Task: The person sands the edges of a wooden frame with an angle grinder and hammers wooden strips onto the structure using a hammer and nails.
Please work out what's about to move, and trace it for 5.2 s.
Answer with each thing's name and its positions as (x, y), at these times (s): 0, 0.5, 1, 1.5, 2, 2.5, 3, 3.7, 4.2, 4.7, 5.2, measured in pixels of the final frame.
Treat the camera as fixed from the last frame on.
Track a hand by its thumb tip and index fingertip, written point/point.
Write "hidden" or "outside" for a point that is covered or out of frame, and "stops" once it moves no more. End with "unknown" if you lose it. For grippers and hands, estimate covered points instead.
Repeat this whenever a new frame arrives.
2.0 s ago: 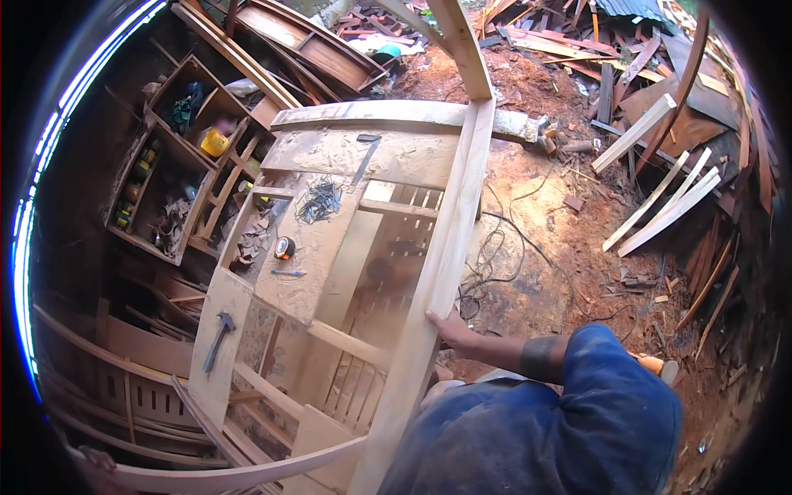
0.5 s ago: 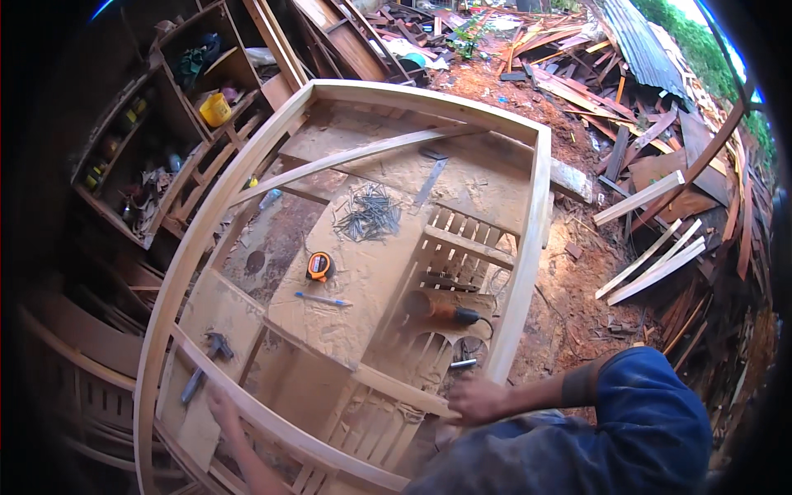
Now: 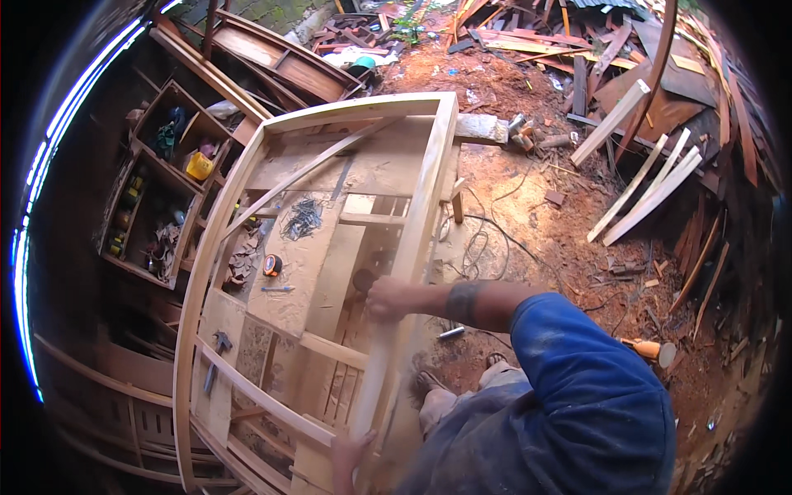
wooden frame with diagonal brace: (316, 266) (345, 271) (320, 240) stops
orange angle grinder: (645, 349) (645, 349) (645, 349) (645, 349) (652, 342) (670, 337) (641, 249) (576, 125) (542, 54) (496, 54) (445, 52)
left hand: (373, 433)/(355, 434) (363, 416)/(353, 399) (504, 370)/(508, 360) (545, 352)/(533, 350) (564, 340)/(554, 349) (568, 344)/(561, 353) (585, 231)/(572, 225) (561, 158)/(552, 158) (546, 81)/(536, 87) (522, 83)/(517, 89) (489, 64)/(494, 71)
right hand: (372, 312)/(385, 310) (496, 358)/(499, 356) (553, 471)/(542, 474) (613, 365)/(607, 368) (624, 339)/(617, 341) (667, 347)/(665, 346) (671, 270)/(673, 261) (645, 138)/(636, 133) (574, 57)/(568, 81) (509, 42)/(508, 61) (434, 41)/(429, 61)

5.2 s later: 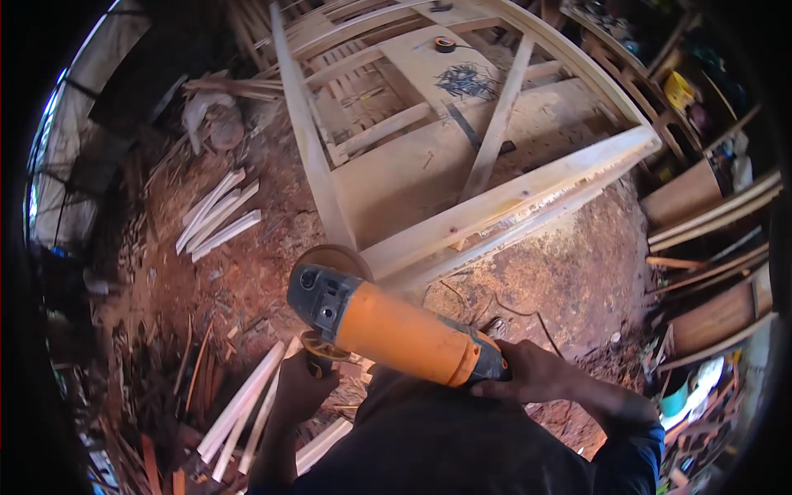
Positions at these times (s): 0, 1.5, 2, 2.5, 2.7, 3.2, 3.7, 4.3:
orange angle grinder: (394, 332) (377, 120) (373, 148) (380, 144) (387, 173) (363, 99) (373, 135) (380, 152)
left hand: (332, 371)/(323, 359) (343, 203)/(329, 205) (360, 222)/(345, 235) (351, 209)/(336, 231) (376, 256)/(362, 273) (335, 156)/(318, 173) (352, 215)/(336, 227) (360, 230)/(348, 248)
right hand: (471, 391)/(479, 351) (441, 114)/(457, 127) (455, 136)/(462, 145) (441, 128)/(458, 140) (466, 158)/(463, 163) (417, 89)/(441, 105) (440, 125)/(449, 135) (447, 136)/(455, 145)

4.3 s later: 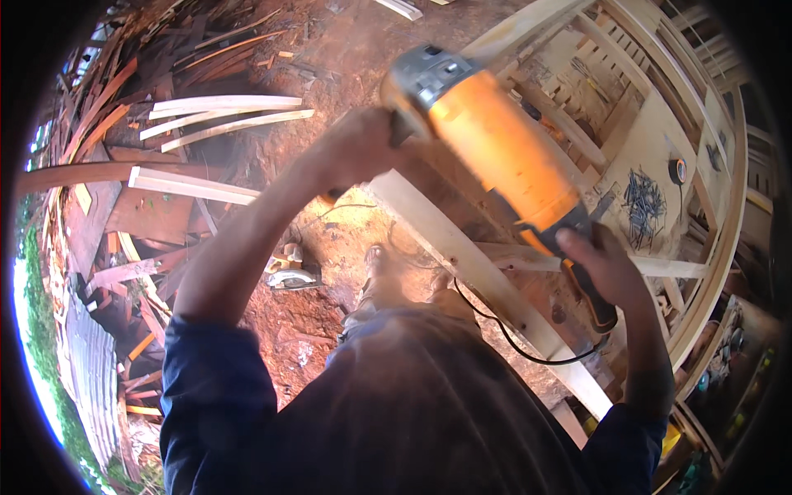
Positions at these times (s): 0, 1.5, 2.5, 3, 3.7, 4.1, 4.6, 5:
orange angle grinder: (501, 155) (370, 284) (416, 240) (603, 53) (420, 214) (399, 306) (529, 433) (580, 473)
left hand: (407, 151)/(384, 144) (320, 222)/(331, 202) (346, 209)/(342, 186) (543, 23)/(526, 1) (351, 184)/(339, 174) (342, 258)/(329, 239) (520, 400)/(523, 384) (573, 457)/(580, 444)
right hand: (562, 228)/(557, 230) (319, 375)/(351, 368) (418, 358)/(443, 335) (640, 94)/(629, 133) (448, 316)/(462, 300) (394, 409)/(420, 391) (493, 486)/(502, 464) outside/(557, 492)

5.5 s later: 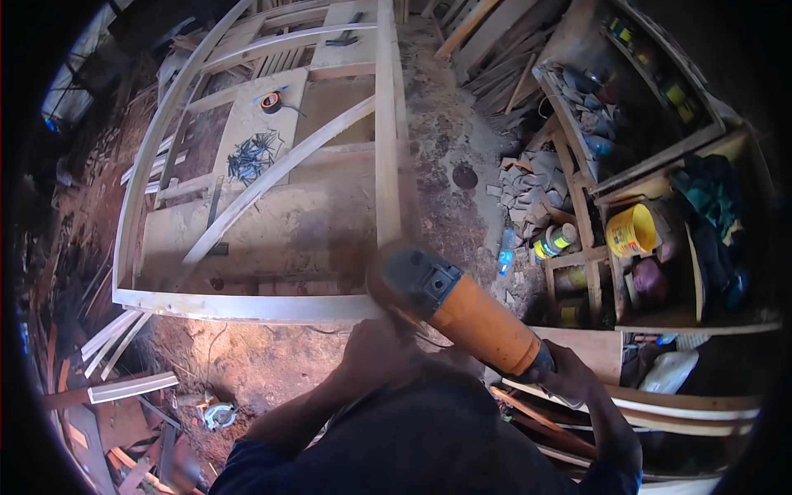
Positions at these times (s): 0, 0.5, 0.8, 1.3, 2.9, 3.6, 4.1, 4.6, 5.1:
orange angle grinder: (476, 322) (448, 113) (464, 181) (470, 242) (439, 65) (459, 215) (463, 309) (432, 340) (475, 297)
left hand: (428, 342)/(404, 327) (393, 134)/(387, 133) (426, 229)/(420, 231) (435, 311)/(429, 310) (390, 75)/(381, 74) (418, 270)/(415, 273) (402, 345)/(395, 344) (371, 361)/(360, 371) (434, 331)/(409, 333)
right hand: (527, 374)/(531, 347) (502, 130)/(506, 143) (530, 181)/(519, 173) (541, 233)/(519, 218) (478, 65)/(492, 89) (533, 216)/(513, 201) (526, 347)/(515, 321) (498, 380)/(494, 343) (542, 331)/(535, 300)

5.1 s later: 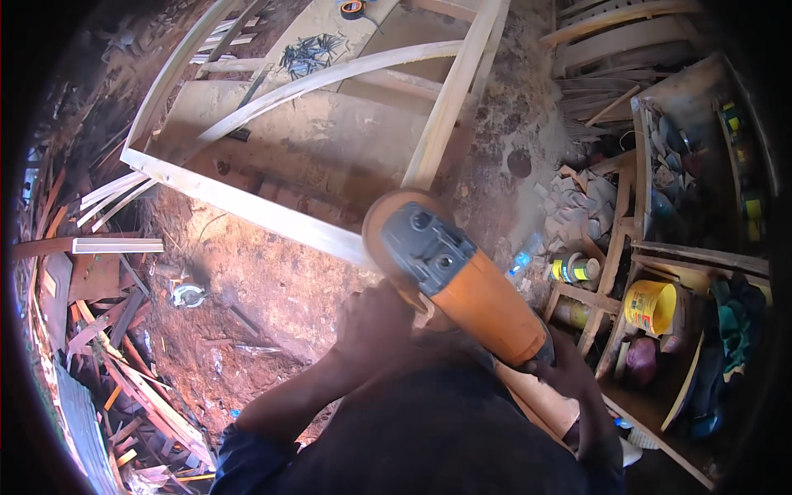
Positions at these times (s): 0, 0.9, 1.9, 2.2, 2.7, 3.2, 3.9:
orange angle grinder: (476, 297) (529, 128) (503, 249) (504, 260) (509, 255) (502, 254) (552, 30)
left hand: (417, 313)/(390, 302) (462, 141)/(461, 140) (441, 293)/(434, 287) (444, 304)/(435, 298) (436, 296)/(432, 294) (430, 293)/(425, 293) (506, 18)/(490, 11)
right hand: (525, 367)/(534, 329) (595, 175)/(590, 164) (578, 293)/(567, 262) (573, 301)/(563, 268) (575, 302)/(565, 273) (568, 298)/(561, 261) (588, 49)/(590, 70)

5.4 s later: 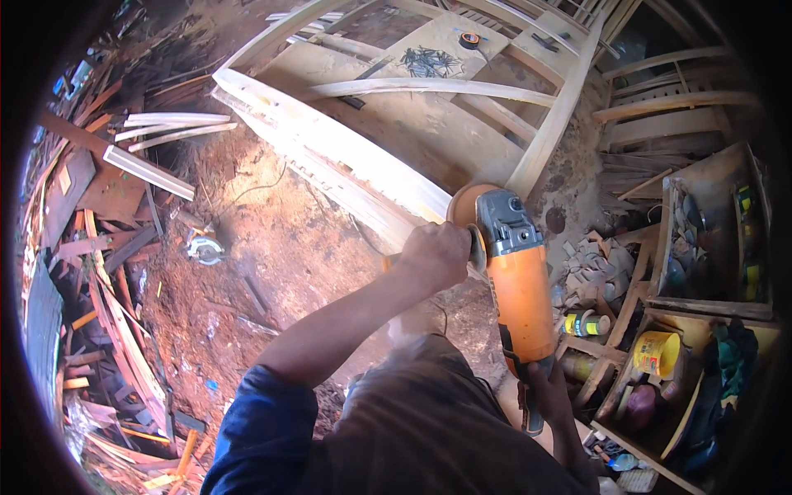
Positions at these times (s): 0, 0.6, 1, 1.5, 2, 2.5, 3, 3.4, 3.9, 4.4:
orange angle grinder: (520, 295) (373, 193) (322, 189) (462, 313) (511, 301) (587, 207) (622, 96) (619, 126) (576, 254) (511, 279)
left hand: (455, 259)/(452, 252) (314, 168)/(312, 162) (291, 161)/(288, 149) (424, 262)/(429, 246) (481, 271)/(456, 260) (548, 195)/(526, 191) (583, 77)/(573, 62) (583, 111)/(568, 108) (525, 246)/(517, 249) (444, 260)/(442, 252)
right hand: (531, 362)/(527, 356) (379, 267)/(409, 262) (299, 261)/(342, 268) (426, 392)/(448, 389) (517, 382)/(530, 365) (622, 257)/(612, 253) (644, 111)/(635, 127) (643, 150)/(635, 164) (615, 303)/(600, 288) (540, 344)/(536, 336)

